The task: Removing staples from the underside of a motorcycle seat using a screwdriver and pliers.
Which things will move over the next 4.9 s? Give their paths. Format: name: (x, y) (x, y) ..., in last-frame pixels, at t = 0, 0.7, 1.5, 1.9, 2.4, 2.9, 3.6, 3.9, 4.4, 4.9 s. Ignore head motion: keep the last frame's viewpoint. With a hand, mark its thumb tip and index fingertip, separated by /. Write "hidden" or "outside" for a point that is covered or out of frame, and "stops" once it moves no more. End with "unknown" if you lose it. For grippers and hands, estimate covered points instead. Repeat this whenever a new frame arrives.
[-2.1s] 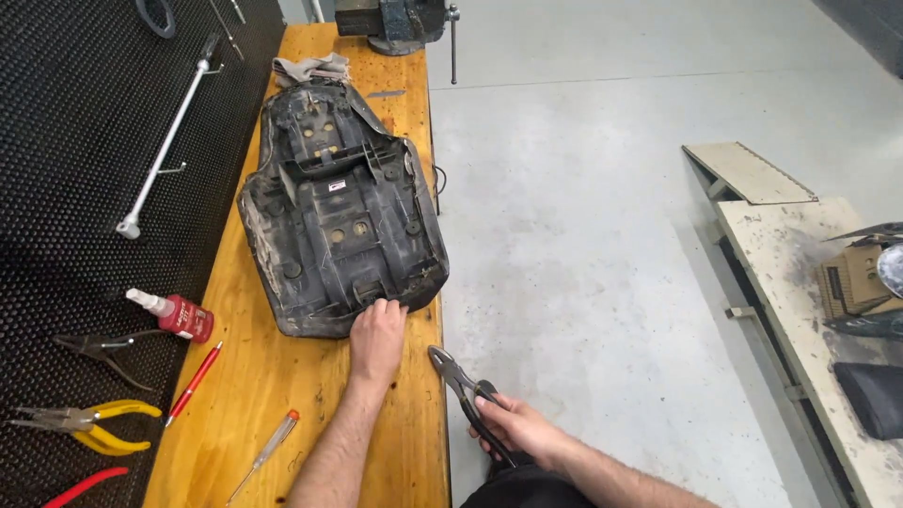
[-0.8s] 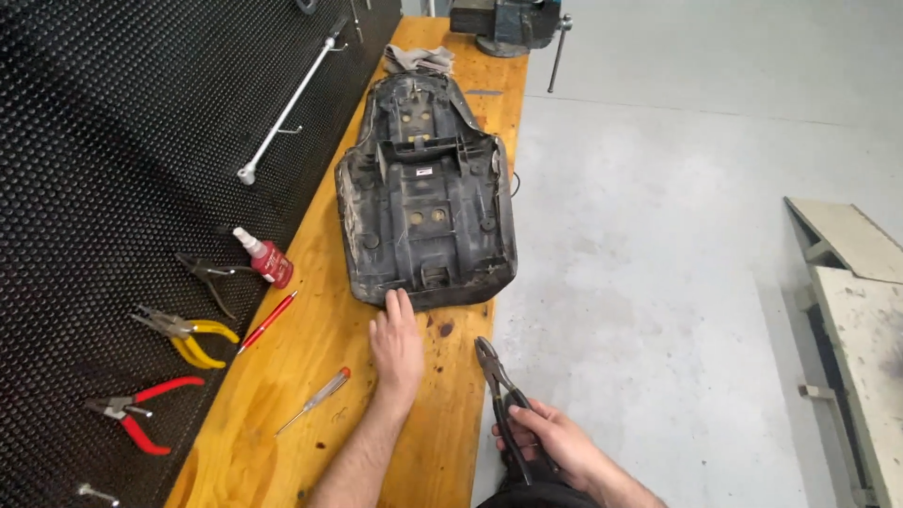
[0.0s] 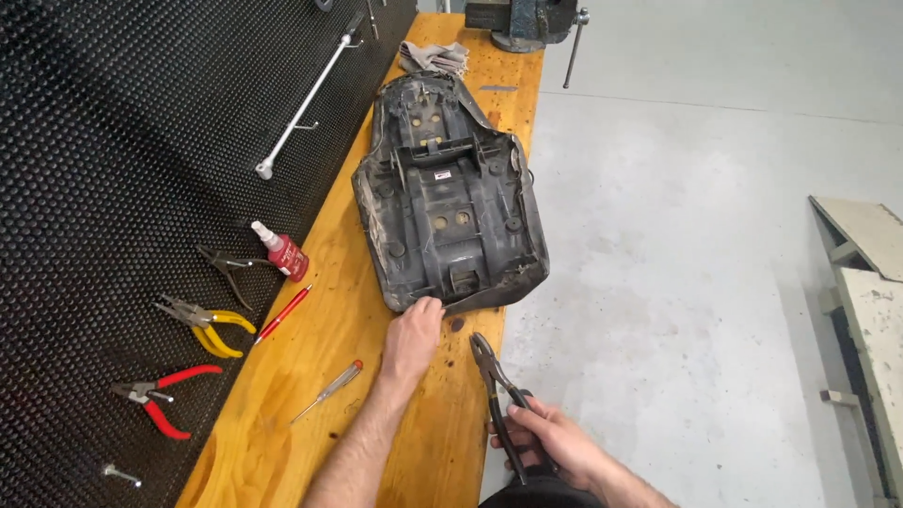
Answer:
black-handled pliers: (499, 391) (476, 357) (423, 346) stops
clear screwdriver with orange cap: (330, 389) (330, 389) (330, 389) (384, 370) (452, 345) (449, 328) (455, 334) (453, 321) (449, 309) (431, 323)
left hand: (437, 323)/(440, 310) (387, 298)/(397, 320) (359, 292)/(374, 306) (344, 291)/(360, 309) (409, 279)/(410, 299) (425, 296)/(422, 308) (417, 289)/(424, 298) (415, 290)/(423, 297) (416, 296)/(420, 303) (417, 300)/(426, 308)
right hand: (510, 407)/(507, 418) (492, 390)/(501, 385) (394, 390)/(396, 375) (366, 396)/(347, 391) (451, 359)/(446, 340) (454, 352)/(444, 329) (454, 342)/(446, 323) (453, 328)/(442, 318) (452, 326)/(444, 320) (430, 346)/(427, 331)

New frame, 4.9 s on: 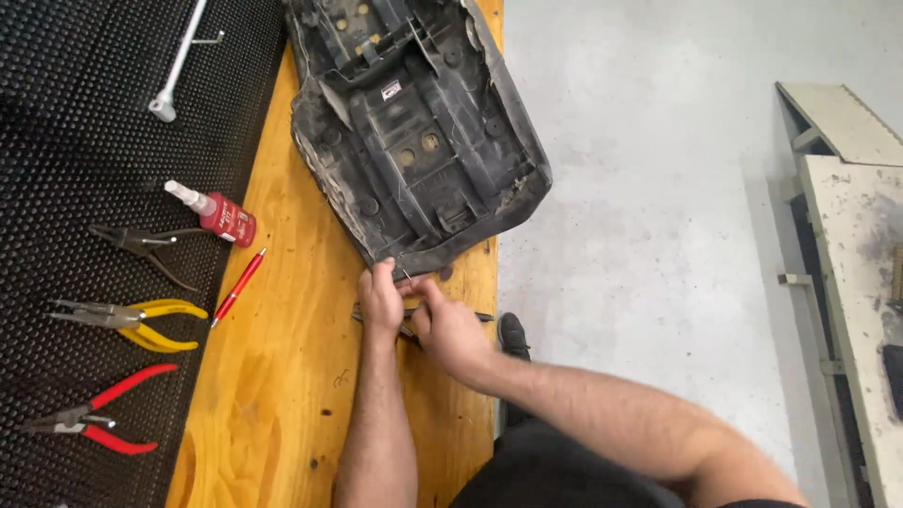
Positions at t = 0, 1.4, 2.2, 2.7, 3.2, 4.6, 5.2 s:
left hand: (393, 257)/(404, 262) (392, 253)/(400, 260) (386, 244)/(394, 259) (375, 242)/(382, 265) (379, 248)/(396, 263) (387, 251)/(404, 270) (392, 252)/(407, 269)
right hand: (418, 310)/(411, 294) (405, 305)/(406, 276) (419, 309)/(404, 296) (423, 298)/(409, 287) (419, 318)/(405, 290) (428, 297)/(417, 288) (426, 295)/(415, 286)

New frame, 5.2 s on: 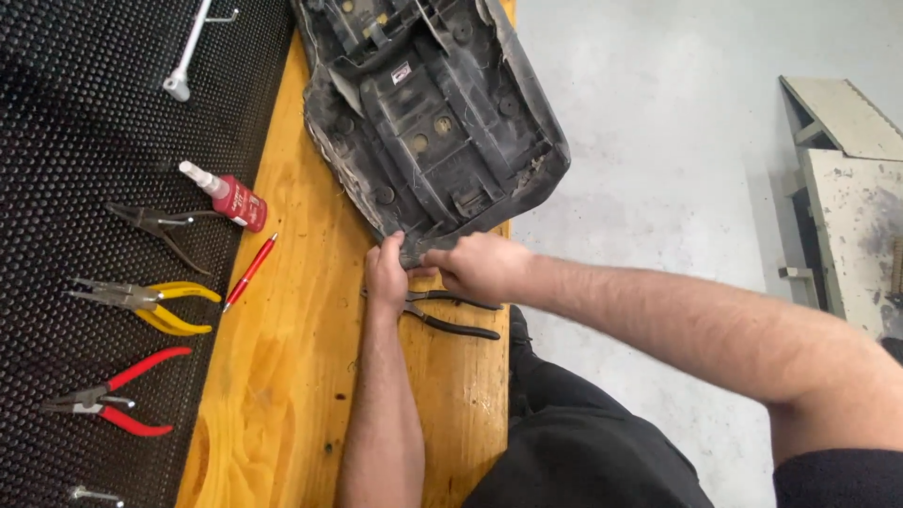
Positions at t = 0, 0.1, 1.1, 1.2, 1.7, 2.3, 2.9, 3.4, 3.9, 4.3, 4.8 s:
left hand: (410, 233)/(423, 251) (408, 233)/(421, 251) (402, 233)/(407, 249) (401, 235)/(404, 248) (399, 236)/(409, 252) (397, 233)/(411, 254) (400, 234)/(416, 249) (396, 238)/(407, 253) (410, 237)/(429, 255) (403, 240)/(414, 259) (394, 246)/(415, 263)
right hand: (444, 275)/(432, 266) (443, 278)/(432, 270) (428, 281)/(423, 271) (429, 284)/(420, 275) (447, 278)/(422, 262) (409, 274)/(405, 257) (440, 279)/(426, 264) (419, 287)/(408, 270) (438, 278)/(424, 267) (446, 290)/(429, 271) (449, 278)/(425, 258)

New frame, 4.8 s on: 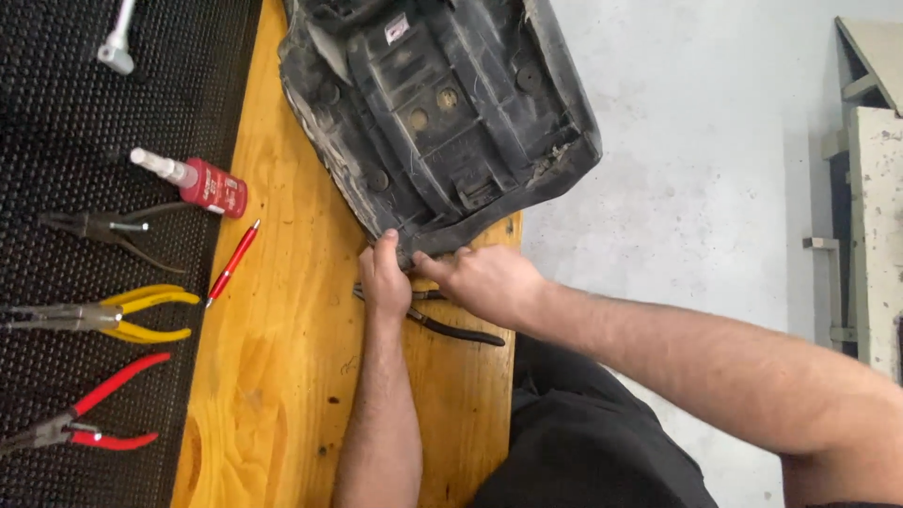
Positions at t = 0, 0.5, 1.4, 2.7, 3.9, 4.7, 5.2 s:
black motorcycle seat: (415, 68) (416, 69) (413, 66) (420, 68) (422, 75) (414, 72) (401, 84)
black-handled pliers: (427, 309) (427, 309) (427, 309) (427, 309) (444, 314) (493, 250) (474, 255)
clear screwdriver with orange cap: hidden hidden hidden (437, 355) (404, 370) stops
left hand: (389, 239)/(414, 256) (392, 235)/(411, 251) (393, 234)/(407, 249) (390, 229)/(420, 260) (395, 228)/(403, 274) (389, 238)/(406, 255) (392, 249)/(410, 281)
right hand: (450, 282)/(424, 258) (425, 295)/(415, 278) (420, 297)/(412, 275) (441, 363)/(443, 344) (456, 334)/(475, 325) (514, 280)/(509, 255) (495, 285)/(487, 256)

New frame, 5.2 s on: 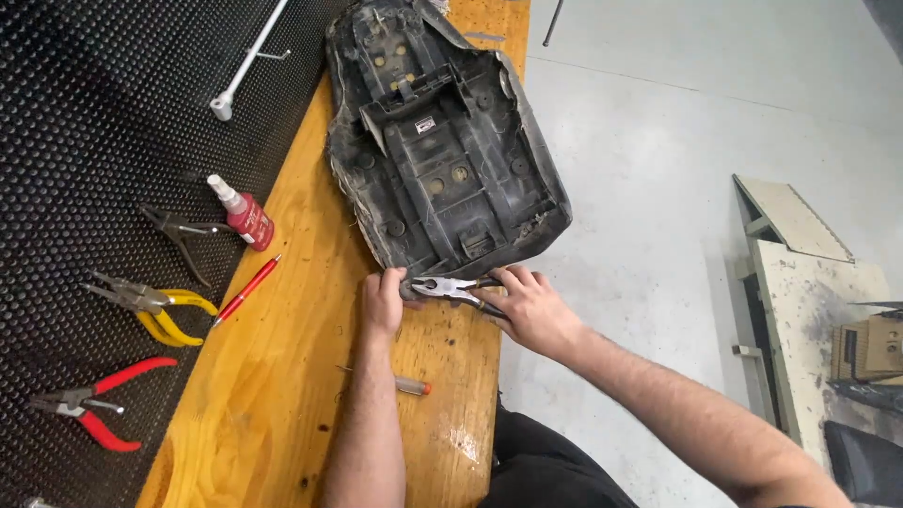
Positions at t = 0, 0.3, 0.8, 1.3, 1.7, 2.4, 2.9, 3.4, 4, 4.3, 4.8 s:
black motorcycle seat: (436, 150) (436, 148) (439, 148) (440, 147) (440, 147) (442, 146) (441, 146) (443, 146) (446, 146) (449, 148) (462, 153)
black-handled pliers: (468, 292) (466, 294) (454, 315) (461, 325) (461, 328) (467, 326) (438, 343) (389, 372) (382, 375) (458, 345) (451, 353)
left hand: (409, 270)/(417, 303) (403, 268)/(423, 302) (401, 266)/(401, 295) (405, 266)/(410, 295) (407, 267)/(411, 295) (408, 269)/(410, 302) (403, 271)/(410, 297) (401, 265)/(392, 289) (406, 260)/(421, 283) (411, 259)/(422, 281) (393, 250)/(387, 293)
right hand: (485, 318)/(479, 295) (484, 324)/(487, 308) (463, 350)/(459, 352) (470, 357)/(458, 354) (468, 365)/(457, 357) (480, 358)/(473, 348) (443, 385)/(444, 380) (387, 404)/(371, 419) (398, 401)/(396, 394) (463, 370)/(470, 361) (453, 382)/(456, 358)

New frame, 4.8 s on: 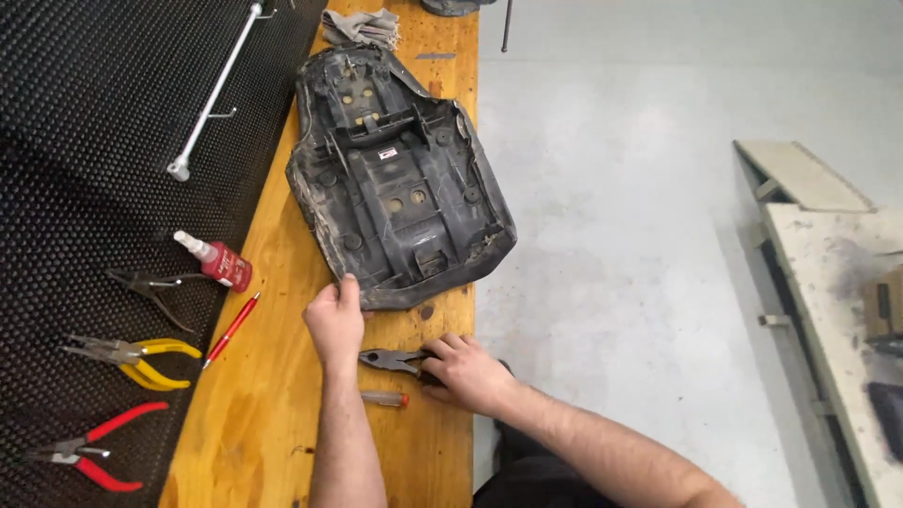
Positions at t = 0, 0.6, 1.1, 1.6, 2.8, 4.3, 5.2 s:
black motorcycle seat: (397, 175) (402, 172) (408, 170) (409, 167) (403, 158) (385, 192) (389, 175)
clear screwdriver with orange cap: (374, 397) (374, 397) (374, 397) (374, 397) (374, 397) (388, 413) (512, 298)
left hand: (346, 276)/(345, 316) (372, 310)/(356, 293) (379, 307)/(365, 298) (354, 313)/(359, 288) (353, 323)/(350, 309) (369, 390)/(361, 415) (396, 283)/(365, 290)
right hand: (426, 392)/(428, 369) (389, 410)/(385, 400) (401, 417)/(389, 402) (382, 347)/(382, 319) (367, 318)/(372, 304) (433, 382)/(436, 367) (522, 315)/(510, 290)

